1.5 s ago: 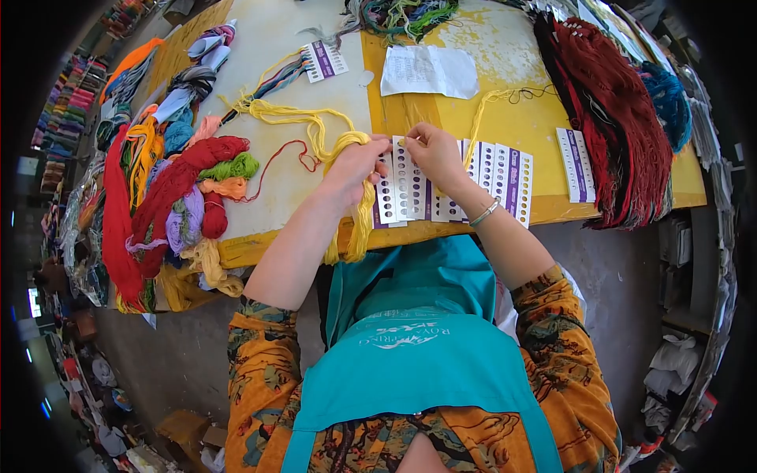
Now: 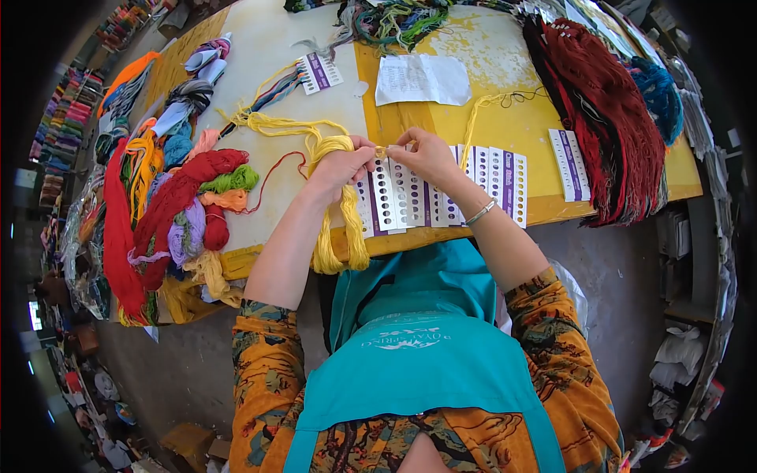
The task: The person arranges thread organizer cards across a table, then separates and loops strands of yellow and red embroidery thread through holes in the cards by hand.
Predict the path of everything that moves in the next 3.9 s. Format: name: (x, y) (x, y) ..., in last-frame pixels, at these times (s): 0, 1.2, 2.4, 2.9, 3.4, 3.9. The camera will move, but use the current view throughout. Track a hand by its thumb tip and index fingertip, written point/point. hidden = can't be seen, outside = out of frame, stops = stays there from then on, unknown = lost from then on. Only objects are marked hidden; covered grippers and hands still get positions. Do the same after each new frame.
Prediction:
yellow embroidery thread skein: (347, 199) (245, 215) (331, 225) stops
yellow thread strand: (472, 122) (338, 150) hidden hidden hidden hidden
left hand: (374, 148)/(377, 151) (215, 127)/(220, 132) (320, 178)/(355, 163) (329, 179)/(367, 163) (327, 177)/(357, 163) (339, 188)/(345, 165)
right hand: (391, 151)/(404, 148) (401, 147)/(400, 151) (349, 189)/(345, 191) (344, 201)/(342, 198) (353, 191)/(355, 194) (353, 191)/(357, 195)

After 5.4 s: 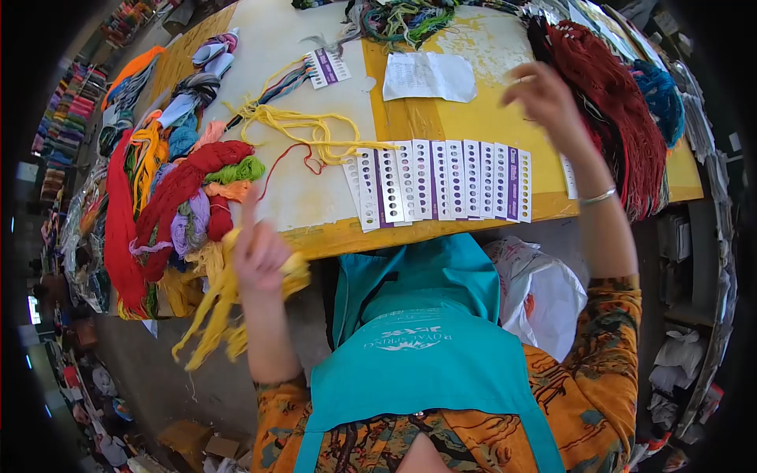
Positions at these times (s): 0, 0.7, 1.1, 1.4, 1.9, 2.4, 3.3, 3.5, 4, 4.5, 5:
yellow embroidery thread skein: (225, 290) (376, 207) (378, 206) (381, 204) (375, 211) (377, 208) (374, 213) (382, 205) (271, 214) (354, 203) (348, 205)
yellow thread strand: hidden (510, 140) (509, 141) (510, 141) (510, 138) (508, 136) (507, 136) (494, 145) (354, 143) hidden hidden
left hand: (243, 222)/(258, 189) (403, 132)/(409, 146) (403, 132)/(406, 143) (409, 135)/(408, 142) (417, 147)/(422, 142) (422, 144)/(424, 148) (428, 152)/(426, 156) (414, 132)/(411, 139) (251, 130)/(258, 131) (342, 143)/(378, 134) (333, 148)/(375, 145)
right hand: (515, 87)/(509, 76) (428, 140)/(429, 141) (430, 144)/(432, 145) (430, 144)/(432, 145) (430, 144)/(434, 145) (429, 142)/(428, 140) (420, 136)/(421, 142) (420, 132)/(420, 143) (422, 145)/(419, 144) (354, 176)/(352, 176) (374, 167)/(373, 171)

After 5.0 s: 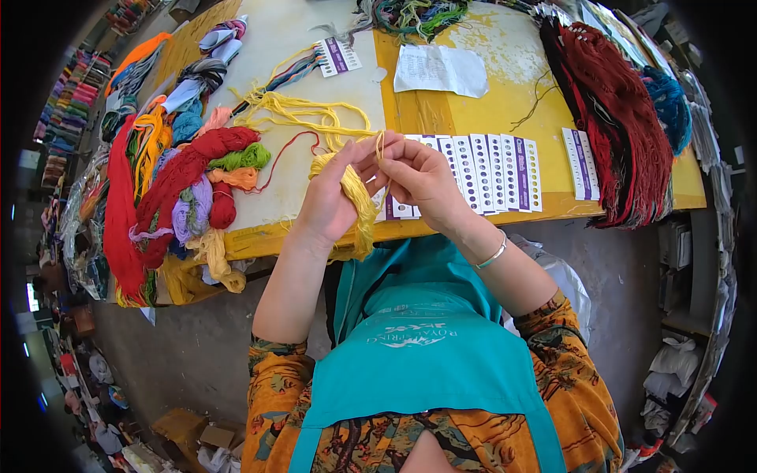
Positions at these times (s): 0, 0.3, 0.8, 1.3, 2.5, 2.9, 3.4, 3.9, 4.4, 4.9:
yellow embroidery thread skein: (357, 195) (362, 198) (359, 197) (359, 202) (374, 223) (421, 205) (419, 200) (427, 198) (425, 203) (414, 198)
yellow thread strand: (381, 148) (377, 149) (386, 151) (376, 159) (435, 179) (531, 147) stops
left hand: (345, 136)/(387, 135) (356, 136)/(398, 132) (353, 146)/(390, 139) (357, 157)/(378, 150) (361, 158)/(383, 147) (447, 139)/(443, 149) (430, 131)/(437, 141) (446, 138)/(446, 141) (451, 144)/(452, 138) (436, 141)/(436, 141)
right hand: (385, 157)/(384, 161) (364, 176)/(360, 174) (379, 163)/(379, 165) (365, 174)/(368, 179) (489, 140)/(477, 104) (459, 162)/(452, 136) (458, 141)/(458, 141) (461, 140)/(459, 140) (462, 140)/(460, 140) (454, 141)/(454, 139)

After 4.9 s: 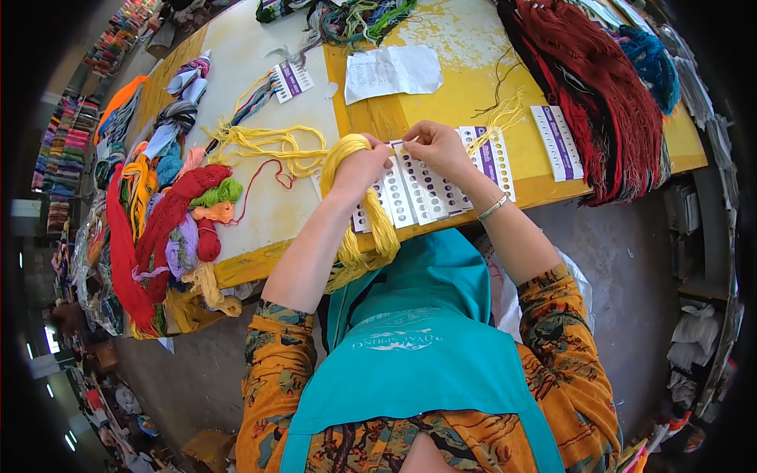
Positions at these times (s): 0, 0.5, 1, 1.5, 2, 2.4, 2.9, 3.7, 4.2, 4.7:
yellow embroidery thread skein: (374, 209) (377, 210) (352, 219) (264, 236) (311, 225) (315, 225) (316, 231) (272, 246) (234, 320) (289, 218)
yellow thread strand: (486, 136) (483, 135) (385, 145) (327, 152) hidden hidden hidden hidden hidden hidden
yellow thread strand: hidden hidden hidden hidden (312, 185) (315, 175) (315, 175) (361, 179) (608, 153) (540, 161)
left hand: (387, 148)/(388, 148) (395, 143)/(401, 152) (349, 136)/(343, 148) (239, 144)/(259, 137) (286, 166)/(329, 151) (302, 181)/(316, 161) (313, 184)/(316, 159) (172, 255)/(174, 255) (153, 316)/(154, 306) (386, 155)/(392, 143)
right hand: (406, 145)/(408, 141) (397, 136)/(405, 140) (405, 136)/(405, 147) (403, 145)/(397, 146) (321, 185)/(323, 188) (333, 179)/(332, 181) (334, 180)/(333, 181) (477, 83)/(472, 96) (681, 88)/(677, 81) (420, 152)/(407, 125)

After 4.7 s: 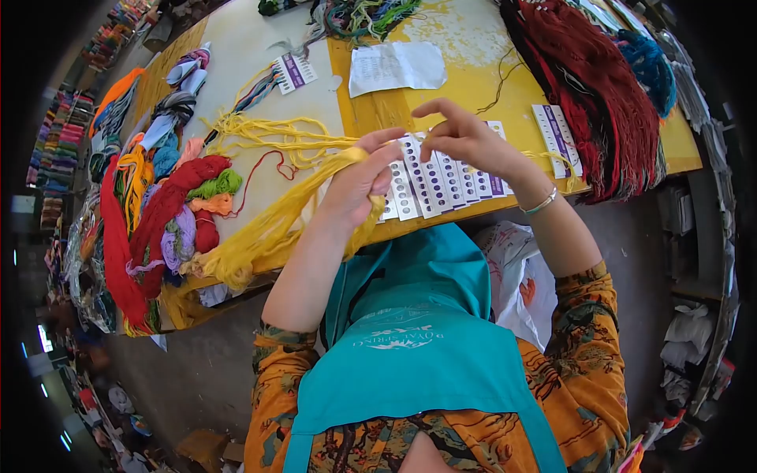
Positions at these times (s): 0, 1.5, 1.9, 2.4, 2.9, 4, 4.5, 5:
yellow embroidery thread skein: (296, 207) (336, 183) (324, 190) (329, 182) (322, 192) (303, 227) (276, 221) (274, 218)
yellow thread strand: (546, 156) (535, 154) (532, 153) (533, 153) (367, 132) hidden hidden hidden
left hand: (397, 145)/(401, 135) (422, 133)/(424, 129) (405, 139)/(406, 140) (428, 141)/(431, 143) (292, 119)/(288, 135) (287, 177)/(317, 159) (324, 186)/(313, 149) (314, 189)/(311, 153)
right hand: (430, 144)/(417, 117) (431, 133)/(432, 132) (420, 139)/(426, 133) (422, 126)/(425, 130) (428, 133)/(424, 138) (335, 177)/(336, 176) (339, 179)/(340, 182) (344, 179)/(346, 180)

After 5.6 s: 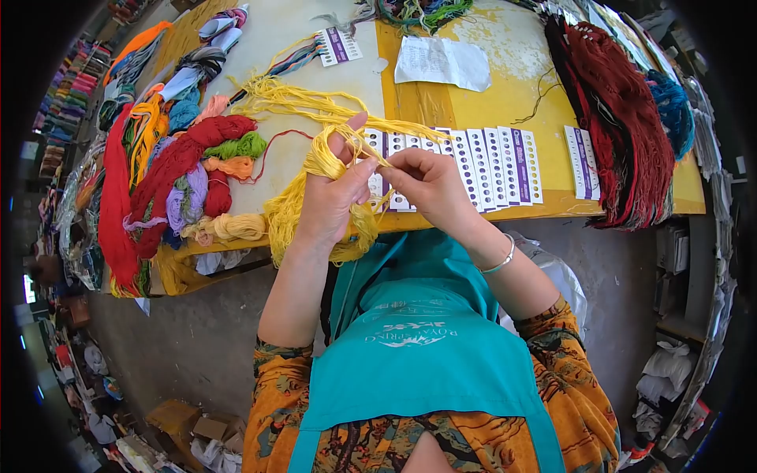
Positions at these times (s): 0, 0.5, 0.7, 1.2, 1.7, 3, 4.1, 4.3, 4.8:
yellow embroidery thread skein: (310, 187) (282, 238) (241, 283) (301, 224) (437, 194) (443, 187) (436, 192) (448, 191) (300, 198)
yellow thread strand: (376, 155) (476, 191) (567, 219) (608, 202) (580, 199) (578, 198) (577, 194) (567, 187) (397, 121)
left hand: (372, 162)/(362, 119) (165, 253)/(167, 259) (152, 286)/(154, 289) (365, 146)/(393, 129) (469, 128)/(469, 136) (481, 131)/(485, 129) (486, 140)/(487, 141) (483, 125)/(481, 129) (267, 96)/(280, 92)
right hand: (386, 168)/(387, 172) (612, 149)/(609, 155) (661, 201)/(659, 202) (521, 146)/(516, 119) (479, 145)/(478, 140) (491, 131)/(490, 133) (488, 121)/(482, 126) (485, 121)/(480, 131) (479, 131)/(475, 133)

